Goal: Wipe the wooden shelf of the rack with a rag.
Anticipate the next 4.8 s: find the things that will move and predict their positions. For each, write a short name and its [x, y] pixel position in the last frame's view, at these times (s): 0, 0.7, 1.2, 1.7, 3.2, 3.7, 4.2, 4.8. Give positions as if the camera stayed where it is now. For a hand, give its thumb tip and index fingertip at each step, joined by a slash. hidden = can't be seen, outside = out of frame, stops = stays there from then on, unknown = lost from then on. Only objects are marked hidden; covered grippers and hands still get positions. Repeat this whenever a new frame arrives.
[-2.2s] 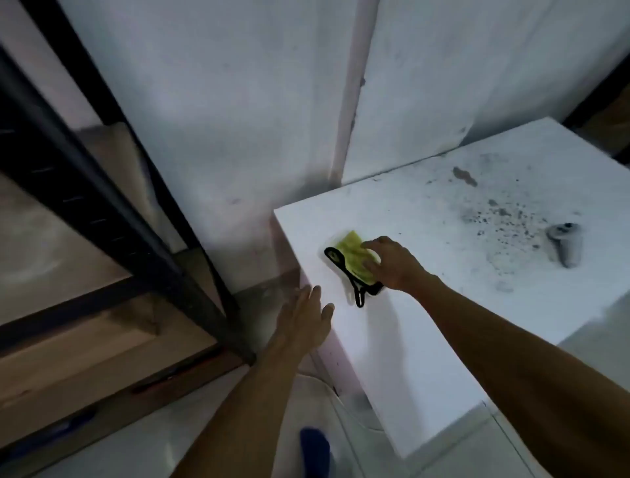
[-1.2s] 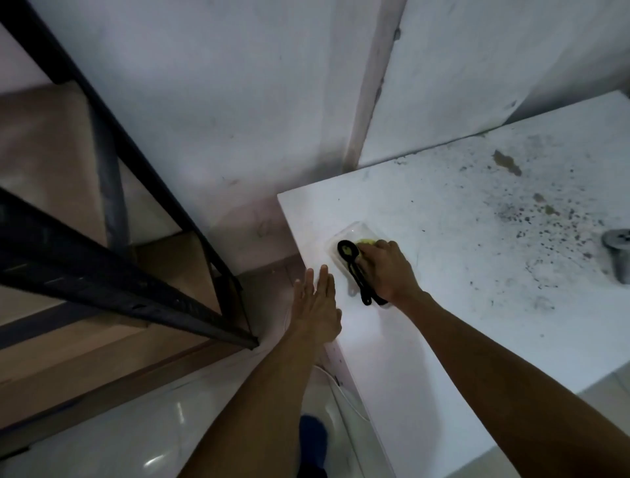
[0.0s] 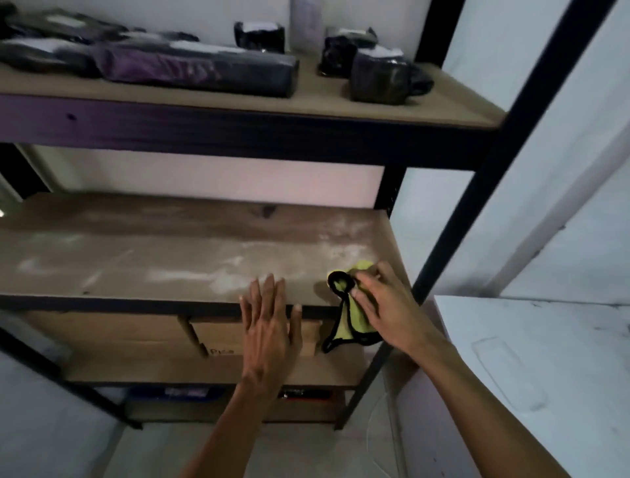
yellow rag with black trim: [355, 306] [357, 279] [383, 244] [346, 268] [359, 270] [372, 268] [378, 246] [369, 239]
left hand: [297, 306]/[280, 277] [287, 297]/[279, 281] [289, 292]/[273, 276] [290, 294]/[265, 274] [273, 292]/[256, 275] [268, 295]/[253, 277] stops
right hand: [354, 289]/[349, 273] [339, 278]/[355, 268] [373, 239]/[380, 229] [328, 265]/[328, 249] [339, 266]/[347, 252] [353, 261]/[362, 247] [362, 242]/[368, 238] [353, 238]/[356, 233]

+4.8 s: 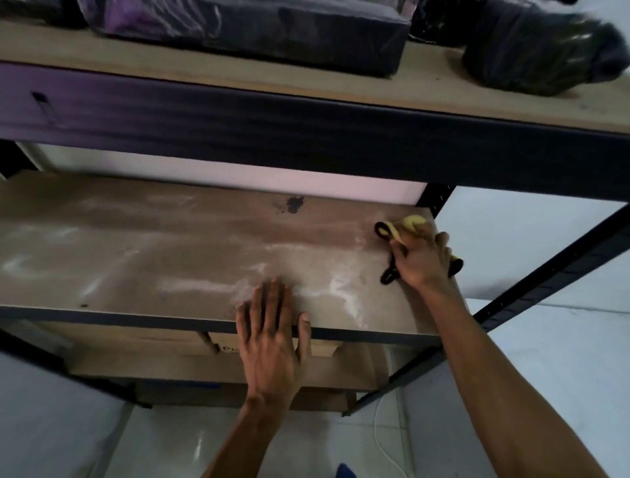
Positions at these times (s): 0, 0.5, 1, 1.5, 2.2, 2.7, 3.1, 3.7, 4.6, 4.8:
yellow rag with black trim: [414, 245] [416, 285] [420, 290] [364, 281] [401, 231] [359, 258] [400, 226] [391, 228] [370, 242] [383, 225]
right hand: [394, 242]/[396, 235] [398, 275]/[406, 260] [405, 281]/[412, 263] [352, 266]/[354, 247] [394, 219]/[397, 207] [350, 264]/[339, 244] [374, 217]/[378, 218] [372, 227]/[374, 226] [349, 240]/[348, 232] [364, 212]/[369, 221]

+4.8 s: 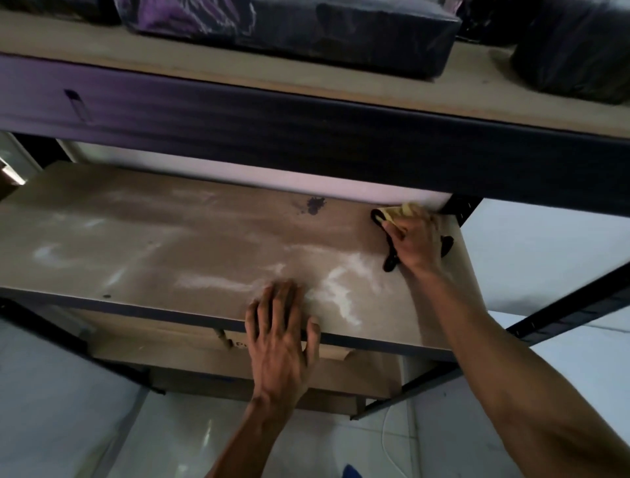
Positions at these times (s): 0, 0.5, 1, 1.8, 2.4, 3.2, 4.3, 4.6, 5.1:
yellow rag with black trim: [406, 231] [388, 233] [413, 233] [335, 253] [371, 274] [419, 270] [390, 246] [367, 245] [367, 249]
right hand: [387, 216]/[391, 226] [371, 220]/[374, 230] [397, 219]/[397, 221] [318, 257]/[316, 253] [350, 269]/[349, 264] [399, 255]/[402, 247] [377, 238]/[374, 230] [351, 253]/[351, 246] [347, 246]/[352, 245]

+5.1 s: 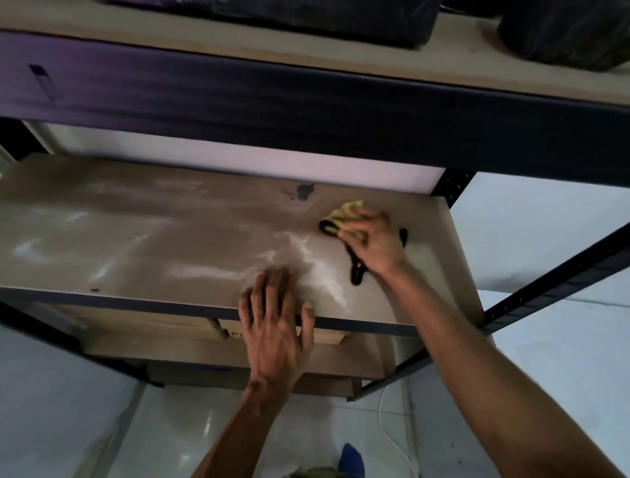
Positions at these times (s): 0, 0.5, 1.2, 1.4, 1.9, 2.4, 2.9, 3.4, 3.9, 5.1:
yellow rag with black trim: [357, 233] [404, 241] [367, 274] [340, 260] [330, 270] [370, 249] [379, 221] [388, 220] [397, 222] [403, 203]
left hand: [304, 300]/[287, 275] [304, 299]/[287, 275] [305, 301]/[286, 274] [304, 299]/[286, 272] [303, 299]/[285, 274] [303, 297]/[287, 272] [296, 297]/[270, 263] [286, 292]/[270, 267] stops
right hand: [338, 230]/[343, 229] [382, 235]/[384, 228] [346, 263]/[349, 255] [323, 246]/[322, 238] [311, 264]/[310, 255] [344, 252]/[347, 244] [358, 218]/[358, 217] [370, 208]/[374, 208] [379, 208]/[375, 202] [388, 192]/[384, 188]

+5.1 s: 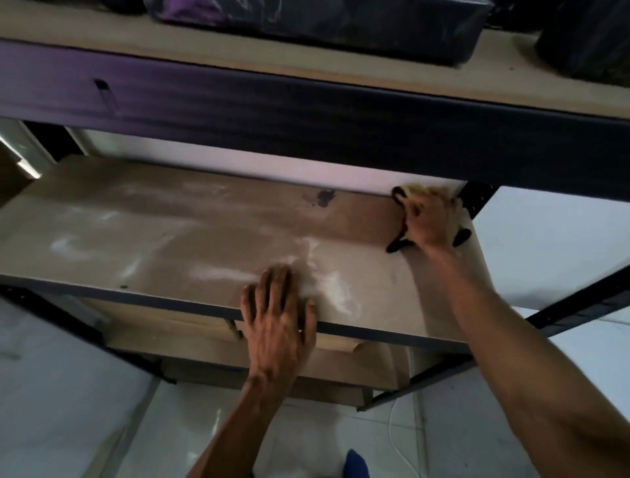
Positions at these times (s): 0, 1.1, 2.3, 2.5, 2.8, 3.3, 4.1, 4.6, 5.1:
yellow rag with black trim: [425, 214] [342, 218] [347, 242] [392, 274] [332, 277] [396, 290] [331, 279] [357, 286] [329, 263]
left hand: [310, 299]/[291, 273] [299, 298]/[280, 267] [298, 299]/[277, 268] [276, 300]/[256, 269] [276, 301]/[259, 271] [274, 299]/[257, 271] [254, 296]/[243, 271] stops
right hand: [410, 201]/[407, 198] [330, 218]/[324, 210] [338, 242]/[331, 230] [380, 262]/[382, 256] [313, 272]/[316, 262] [379, 281]/[383, 276] [314, 267]/[320, 258] [341, 272]/[345, 263] [313, 252]/[311, 242]

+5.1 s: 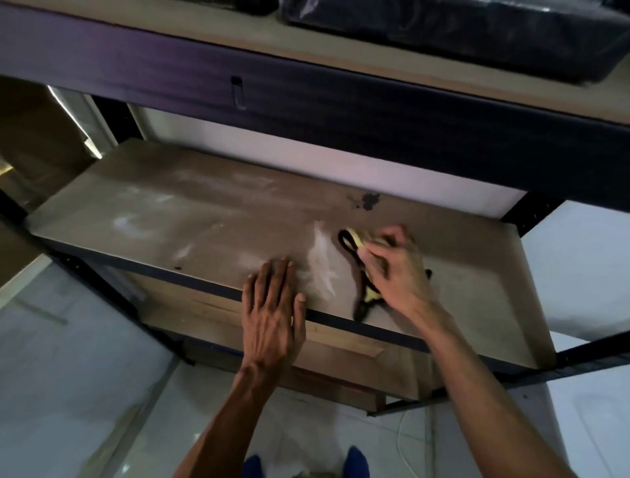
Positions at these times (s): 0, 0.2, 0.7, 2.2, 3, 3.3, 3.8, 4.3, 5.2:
yellow rag with black trim: [376, 266] [377, 307] [367, 303] [357, 258] [338, 254] [453, 223] [368, 230] [335, 236] [399, 223]
left hand: [298, 292]/[287, 265] [296, 291]/[287, 264] [292, 290]/[281, 262] [293, 288]/[279, 261] stops
right hand: [361, 254]/[359, 244] [365, 316]/[355, 301] [357, 311]/[344, 298] [333, 244]/[340, 234] [320, 245]/[318, 233] [446, 212]/[442, 210] [363, 220]/[356, 215] [324, 229]/[322, 225] [386, 215]/[387, 214]

